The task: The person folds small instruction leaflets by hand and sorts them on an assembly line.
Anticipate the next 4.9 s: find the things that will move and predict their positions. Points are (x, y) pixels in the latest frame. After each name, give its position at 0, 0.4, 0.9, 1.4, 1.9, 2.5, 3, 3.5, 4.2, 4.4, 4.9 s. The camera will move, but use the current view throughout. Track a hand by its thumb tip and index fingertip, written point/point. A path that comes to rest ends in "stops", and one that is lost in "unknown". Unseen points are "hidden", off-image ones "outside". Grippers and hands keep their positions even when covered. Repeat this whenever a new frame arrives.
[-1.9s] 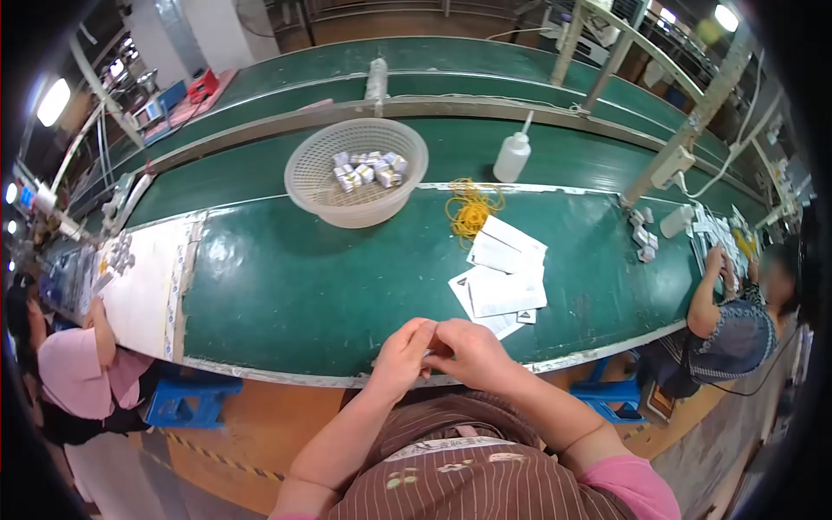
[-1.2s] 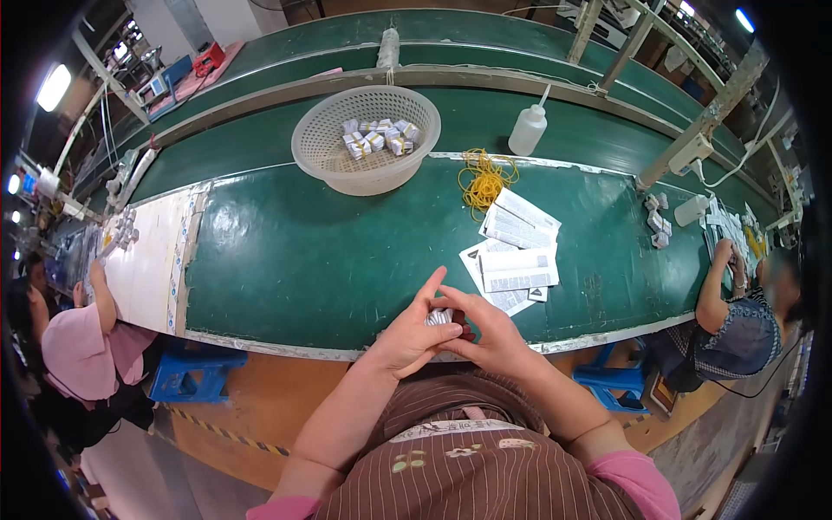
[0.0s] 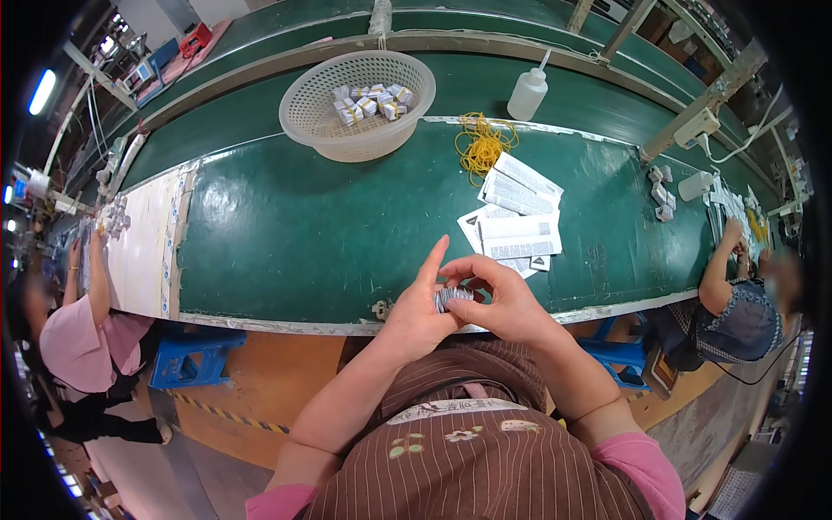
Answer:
stack of folded leaflets: (452, 299) (452, 299) (437, 289) (440, 301) (449, 293) (442, 284) stops
left hand: (473, 315)/(443, 242) (475, 321)/(447, 243) (457, 304)/(436, 248) (462, 319)/(448, 259) (452, 314)/(463, 271) (428, 289)/(424, 279) (436, 284)/(430, 268) (442, 286)/(432, 272) (446, 291)/(434, 273) (445, 289)/(435, 272) (440, 285)/(436, 272)
right hand: (452, 306)/(445, 274) (449, 301)/(445, 274) (444, 323)/(435, 270) (452, 329)/(436, 282) (462, 303)/(455, 282) (435, 261)/(424, 235) (443, 234)/(428, 219) (447, 247)/(451, 218) (456, 242)/(433, 231) (451, 259)/(439, 240) (446, 290)/(444, 266)

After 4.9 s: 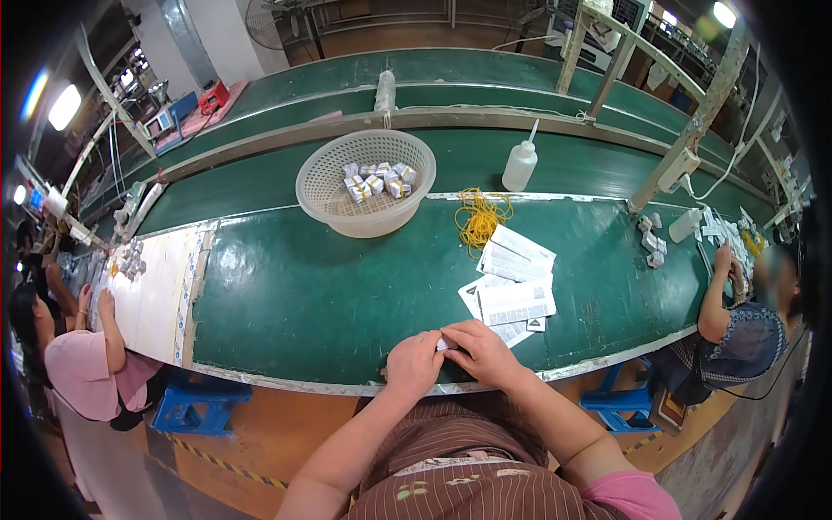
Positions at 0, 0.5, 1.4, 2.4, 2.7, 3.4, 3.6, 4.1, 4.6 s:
stack of folded leaflets: (443, 344) (436, 343) (406, 315) (438, 335) (438, 340) (437, 324) (442, 332) (459, 336) (421, 323)
yellow rubber band: hidden hidden (447, 221) (456, 327) (463, 334) (433, 332) (444, 339) (453, 305) (426, 313)
left hand: (443, 350)/(439, 338) (440, 352)/(437, 345) (406, 321)/(406, 310) (447, 334)/(457, 326) (441, 339)/(457, 331) (436, 330)/(437, 326) (435, 334)/(440, 325) (459, 347)/(459, 328) (400, 325)/(418, 321)
right hand: (448, 354)/(446, 332) (444, 345)/(441, 334) (458, 216)/(458, 215) (460, 323)/(452, 322) (466, 335)/(463, 337) (450, 347)/(448, 342) (462, 337)/(461, 338) (444, 274)/(434, 276) (423, 341)/(406, 296)

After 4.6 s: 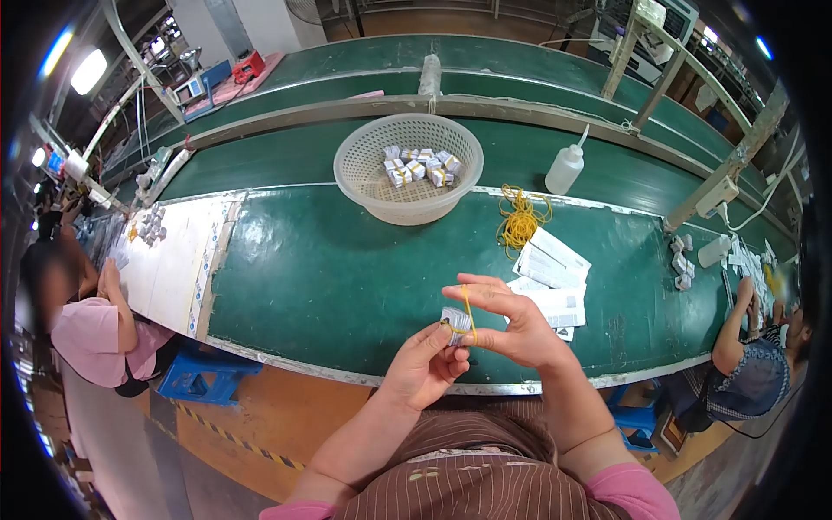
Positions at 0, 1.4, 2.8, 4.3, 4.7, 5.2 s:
stack of folded leaflets: (456, 322) (474, 326) (425, 180) stops
white instruction leaflet: (553, 308) (553, 308) (544, 305) (481, 350) (478, 378) (490, 350)
left hand: (438, 325)/(456, 322) (460, 322)/(474, 319) (435, 320)/(438, 312) (419, 333)/(442, 341) (471, 357)/(486, 373) (484, 360)/(489, 364)
right hand: (462, 345)/(450, 297) (464, 343)/(453, 308) (548, 315)/(554, 296) (520, 345)/(515, 340) (512, 351)/(509, 354) (501, 331)/(494, 319)

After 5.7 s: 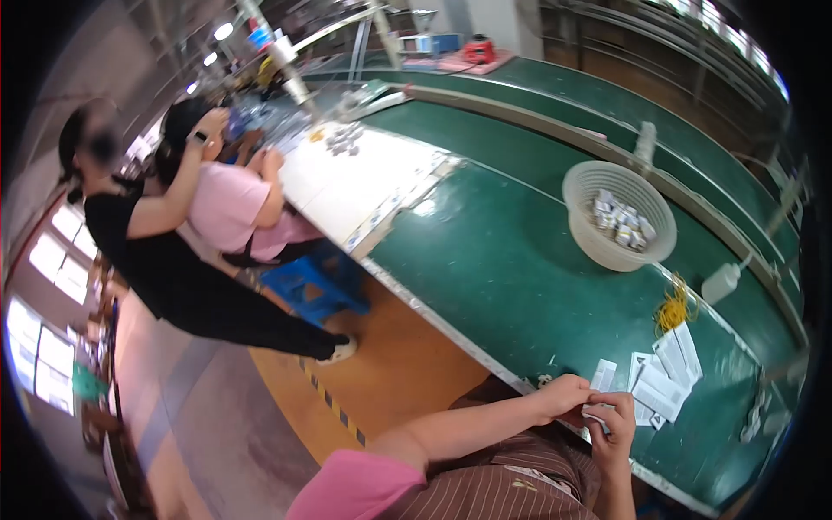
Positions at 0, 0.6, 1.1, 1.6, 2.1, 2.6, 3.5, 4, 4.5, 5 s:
white instruction leaflet: (599, 385) (597, 400) (607, 405) (609, 404) (598, 399) (604, 398) (607, 391) (605, 388) (611, 391) (612, 388)
left hand: (598, 391)/(595, 403) (587, 394)/(594, 392) (602, 402)/(602, 403) (600, 404)/(601, 405) (590, 380)/(596, 379) (601, 392)/(596, 401) (604, 381)/(595, 390) (603, 382)/(597, 396) (605, 394)/(604, 401) (604, 398)/(606, 402)
right hand: (587, 421)/(590, 412) (595, 410)/(596, 409) (607, 411)/(604, 413) (611, 407)/(608, 409) (594, 419)/(598, 415) (596, 419)/(600, 421) (600, 398)/(589, 408) (617, 410)/(619, 397) (611, 409)/(615, 405) (609, 403)/(614, 407)

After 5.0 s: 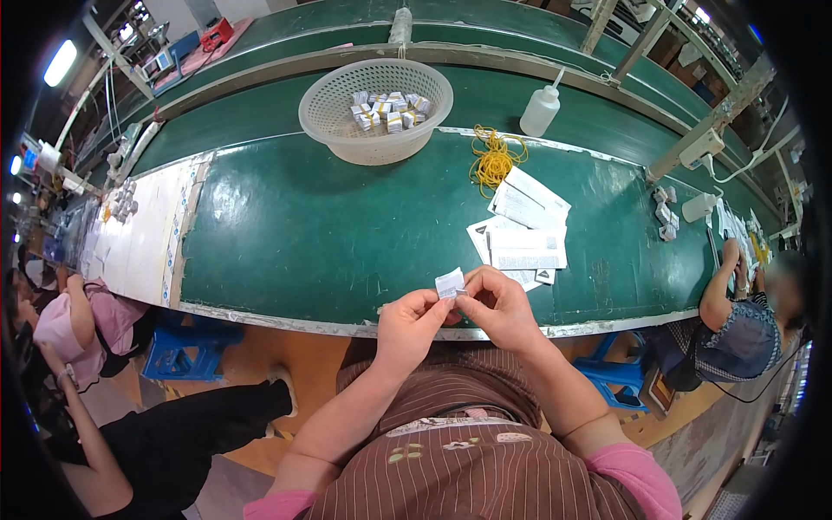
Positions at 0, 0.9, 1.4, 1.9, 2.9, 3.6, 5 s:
white instruction leaflet: (450, 283) (466, 294) (465, 309) (461, 306) (453, 300) (461, 295) hidden
left hand: (446, 300)/(453, 301) (454, 302)/(457, 320) (451, 299)/(461, 312) (443, 296)/(455, 307) (442, 290)/(458, 305) (448, 291)/(457, 302) (423, 271)/(416, 300)
right hand: (457, 301)/(467, 301) (472, 300)/(482, 298) (473, 301)/(463, 298) (467, 315)/(451, 309) (462, 298)/(473, 298) (467, 300)/(476, 298) (527, 264)/(529, 241)

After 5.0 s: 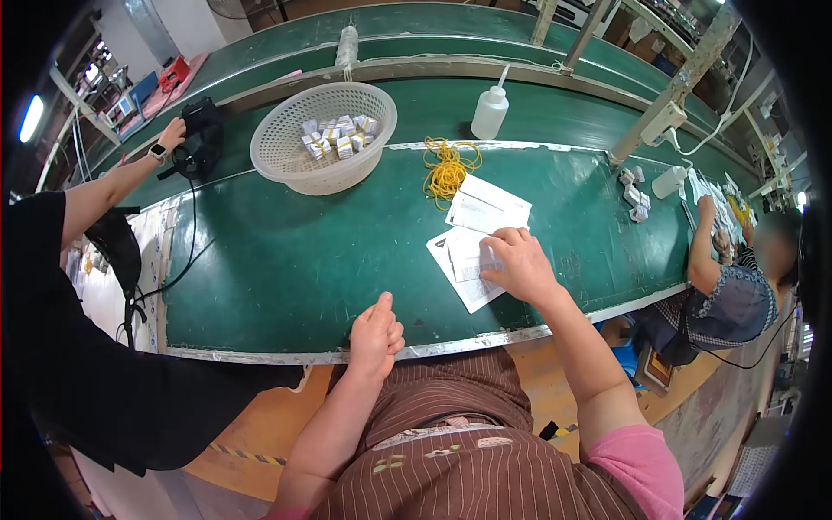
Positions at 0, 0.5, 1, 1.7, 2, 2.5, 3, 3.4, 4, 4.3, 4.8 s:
white instruction leaflet: (482, 257) (457, 259) (409, 288) (395, 294) (404, 302) (402, 296) (414, 304) (410, 312) (406, 312) (402, 303) (401, 293)
left hand: (385, 294)/(381, 323) (398, 291)/(400, 319) (389, 292)/(397, 300) (399, 294)/(400, 314) (392, 291)/(397, 313) (376, 289)/(399, 300) (422, 316)/(432, 319) (391, 308)/(404, 317) (393, 306)/(403, 310) (383, 294)/(392, 298) (381, 288)/(393, 292)
right hand: (491, 272)/(489, 248) (468, 271)/(470, 268) (426, 280)/(430, 252) (427, 324)/(402, 289) (430, 306)/(424, 292) (449, 308)/(442, 300) (424, 313)/(426, 310) (420, 312)/(427, 313) (413, 324)/(419, 317) (418, 335)/(423, 324) (411, 308)/(417, 323)

